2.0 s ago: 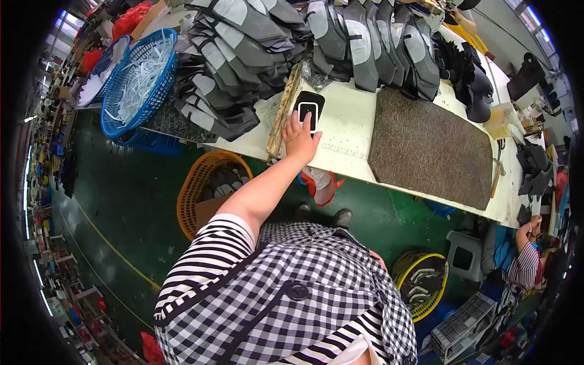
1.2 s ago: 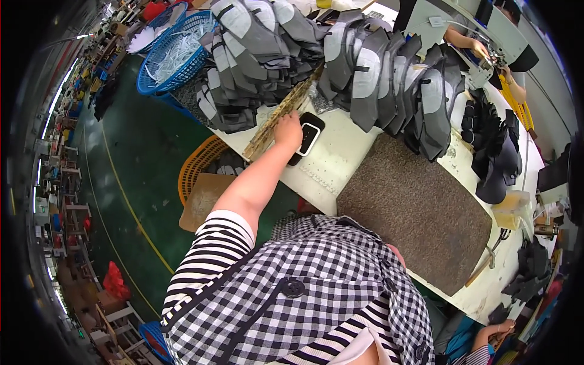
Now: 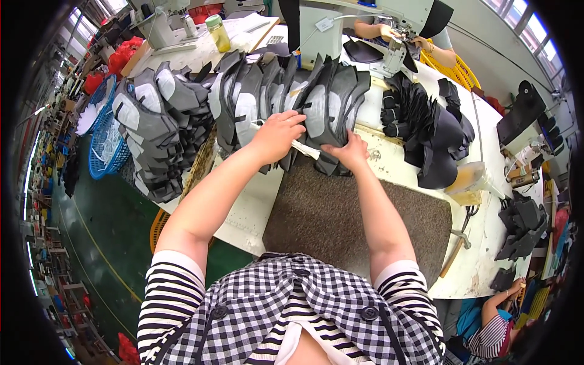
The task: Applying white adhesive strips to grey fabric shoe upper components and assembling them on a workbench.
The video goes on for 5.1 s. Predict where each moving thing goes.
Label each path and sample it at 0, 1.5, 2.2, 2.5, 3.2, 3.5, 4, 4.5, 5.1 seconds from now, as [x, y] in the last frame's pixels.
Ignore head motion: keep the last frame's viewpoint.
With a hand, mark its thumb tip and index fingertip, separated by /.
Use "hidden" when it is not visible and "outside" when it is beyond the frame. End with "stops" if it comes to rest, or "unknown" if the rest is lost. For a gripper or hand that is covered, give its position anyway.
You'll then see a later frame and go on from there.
bundle of white adhesive strips: [294, 143] [315, 173] [346, 171] [349, 174] [338, 210] [341, 210] [341, 244] [362, 240] [273, 241]
grey fabric shoe piece: hidden [349, 208] [329, 270] [348, 290] [388, 305] [366, 270] stops
grey fabric shoe piece: hidden hidden [355, 183] [355, 181] [361, 206] [365, 209] [356, 234] [351, 231] [293, 234]
grey fabric shoe piece: hidden hidden hidden hidden hidden [378, 196] [367, 225] [366, 233] [372, 217]
stack of grey shoe pieces: [324, 108] [356, 143] stops
left hand: [295, 135]/[301, 128] [315, 164]/[338, 156] [353, 185]/[358, 171] [355, 178]/[359, 170] [343, 223]/[355, 194] [348, 220]/[364, 190] [345, 240]/[368, 223] [363, 237]/[371, 231] [277, 237]/[288, 215]
right hand: [323, 150]/[350, 130] [381, 195]/[380, 180] [347, 278]/[353, 270] [369, 295]/[374, 285] [422, 304]/[420, 294] [394, 257]/[393, 251] [378, 211]/[377, 208] [370, 219]/[368, 216] [396, 205]/[396, 203]

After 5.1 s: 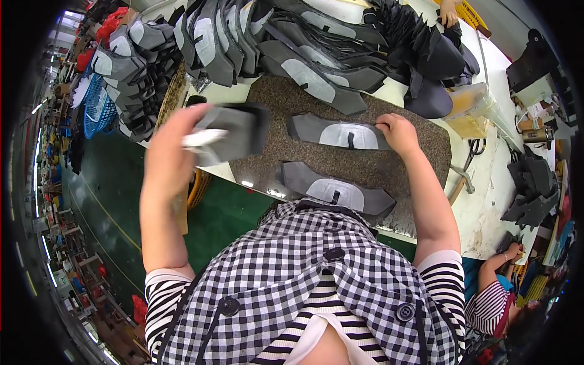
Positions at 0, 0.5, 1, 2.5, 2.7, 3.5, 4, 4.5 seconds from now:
bundle of white adhesive strips: [201, 140] [337, 139] [338, 147] [317, 161] [284, 156] [290, 140] stops
grey fabric shoe piece: [226, 133] [319, 161] stops
grey fabric shoe piece: [349, 136] [341, 123] [341, 123] [341, 123] [341, 123] [335, 136] stops
thin white adhesive strip: hidden hidden hidden [341, 155] [338, 158] [350, 121] [318, 116] [320, 120]
left hand: [207, 135]/[216, 110] [346, 155]/[344, 144] [337, 157]/[339, 148] [323, 146]/[329, 148] [276, 131]/[280, 132] [299, 137]/[307, 123] [300, 136]/[309, 120] [301, 136]/[310, 119]
right hand: [379, 124]/[379, 123] [376, 146]/[375, 138] [334, 158]/[336, 148] [359, 155]/[356, 152] [394, 148]/[389, 151] [350, 130]/[352, 130] [328, 123]/[330, 122] [329, 126]/[329, 124]

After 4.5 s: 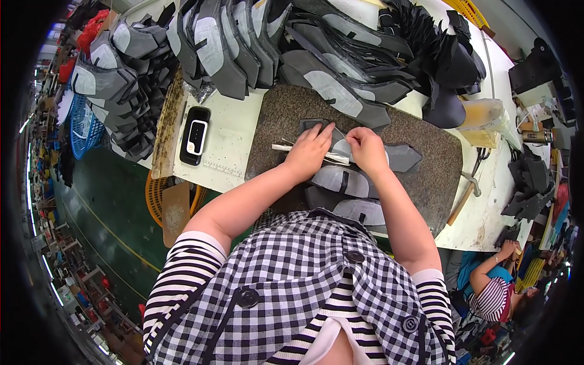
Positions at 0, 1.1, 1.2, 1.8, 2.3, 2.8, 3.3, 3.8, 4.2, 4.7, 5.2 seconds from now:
bundle of white adhesive strips: [312, 153] [313, 146] [314, 146] [360, 157] [370, 154] [365, 158] [356, 162] [333, 156] [344, 165] [351, 164] [344, 160]
thin white adhesive strip: [341, 132] [364, 139] [364, 138] [366, 137] hidden hidden hidden hidden hidden hidden hidden
thin white adhesive strip: hidden hidden hidden hidden hidden [387, 144] [373, 160] [377, 156] [372, 163] [369, 172] [371, 165]
left hand: [321, 150]/[330, 132] [322, 147]/[338, 131] [324, 147]/[339, 130] [368, 158]/[380, 143] [378, 159]/[372, 152] [372, 160]/[371, 161] [370, 167]/[368, 166] [353, 149]/[356, 147] [367, 162]/[367, 158] [371, 165]/[369, 160] [362, 151]/[367, 150]
right hand: [350, 139]/[350, 137] [393, 148]/[394, 149] [392, 148]/[394, 150] [396, 145]/[402, 143] [385, 149]/[384, 146] [380, 156]/[377, 150] [376, 165]/[374, 160] [381, 167]/[379, 162] [375, 171]/[376, 170] [373, 165]/[371, 163] [387, 160]/[384, 159]

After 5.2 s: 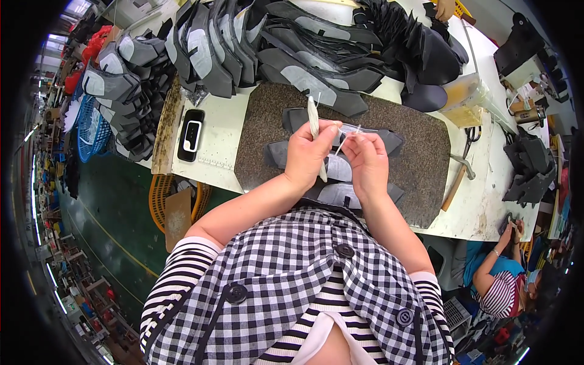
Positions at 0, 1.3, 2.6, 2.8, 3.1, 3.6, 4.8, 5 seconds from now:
bundle of white adhesive strips: [317, 139] [283, 174] [270, 154] [281, 165] [300, 151] [315, 168] [298, 203] [299, 202]
grey fabric shoe piece: [331, 166] [322, 162] [325, 163] [321, 156] stops
thin white adhesive strip: [343, 142] [302, 148] [329, 148] hidden hidden hidden hidden hidden
left hand: [332, 129]/[338, 128] [289, 172]/[298, 154] [277, 155]/[281, 142] [290, 153]/[298, 153] [306, 158]/[307, 149] [319, 173]/[323, 150] [311, 198]/[317, 181] [311, 196]/[318, 181]
right hand: [359, 136]/[356, 136] [307, 148]/[310, 148] [372, 155]/[376, 153] [330, 161]/[334, 155] [295, 162]/[306, 150] [321, 163]/[319, 162] [322, 175]/[325, 174] [324, 176]/[327, 176]

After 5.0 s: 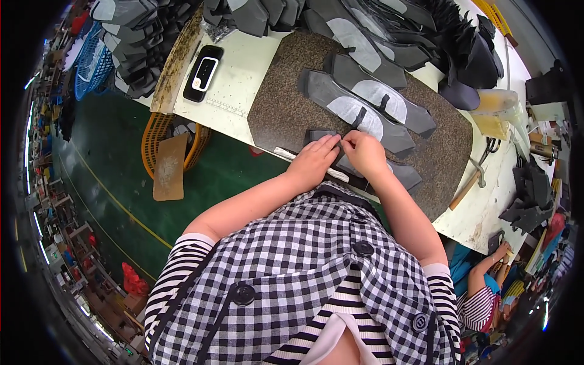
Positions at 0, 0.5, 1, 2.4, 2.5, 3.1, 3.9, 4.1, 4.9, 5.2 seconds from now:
bundle of white adhesive strips: [312, 165] [313, 161] [317, 161] [293, 75] [294, 77] [347, 50] [352, 38] [359, 33] [296, 112] [379, 140]
grey fabric shoe piece: [360, 165] [367, 167] [369, 167] [350, 123] [350, 128] [394, 141] [431, 143] stops
grey fabric shoe piece: [357, 115] [357, 115] [357, 115] [357, 110] [360, 116] [390, 125] [433, 128] stops
grey fabric shoe piece: hidden hidden hidden hidden hidden [365, 52] [355, 62] [369, 48] [348, 163] [358, 165]
thin white adhesive strip: [341, 140] [369, 154] [369, 153] hidden hidden hidden hidden hidden hidden hidden
left hand: [327, 162]/[337, 147] [329, 161]/[344, 142] [334, 159]/[343, 139] [305, 69]/[302, 58] [309, 75]/[303, 68] [369, 55]/[376, 45] [366, 50]/[368, 40] [368, 44]/[371, 36] [308, 132]/[312, 111] [384, 149]/[382, 152]
right hand: [345, 143]/[348, 143] [396, 170]/[397, 170] [393, 164]/[395, 167] [389, 143]/[404, 131] [392, 150]/[406, 137] [349, 133]/[357, 96] [366, 73]/[371, 66] [313, 107]/[314, 102] [385, 173]/[393, 158] [390, 158]/[393, 150]

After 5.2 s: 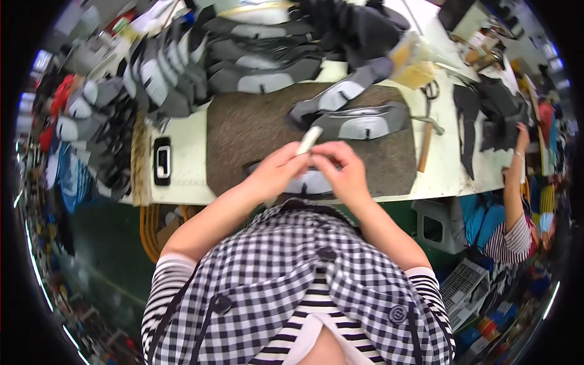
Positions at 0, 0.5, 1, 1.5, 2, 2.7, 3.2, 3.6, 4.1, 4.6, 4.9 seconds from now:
bundle of white adhesive strips: [299, 153] [297, 152] [224, 142] [289, 159] [300, 163] [242, 211] [260, 199] [262, 196] [261, 196] [263, 193] [301, 185]
thin white adhesive strip: hidden [311, 142] [384, 126] [313, 162] [328, 144] [296, 189] [278, 167] [280, 168] [301, 169] stops
left hand: [305, 158]/[308, 161] [301, 151]/[307, 156] [242, 141]/[243, 144] [315, 139]/[322, 138] [318, 144]/[323, 145] [252, 204]/[255, 195] [271, 188]/[275, 173] [271, 186]/[275, 173] [274, 185]/[280, 167] [276, 184]/[281, 166] [317, 185]/[327, 169]
right hand: [316, 162]/[317, 154] [316, 154]/[316, 152] [381, 129]/[378, 129] [326, 198]/[326, 190] [320, 159]/[320, 151] [330, 179]/[332, 178] [288, 170]/[290, 169] [288, 170]/[289, 169] [320, 173]/[323, 173] [338, 171]/[341, 171] [341, 169]/[346, 168]

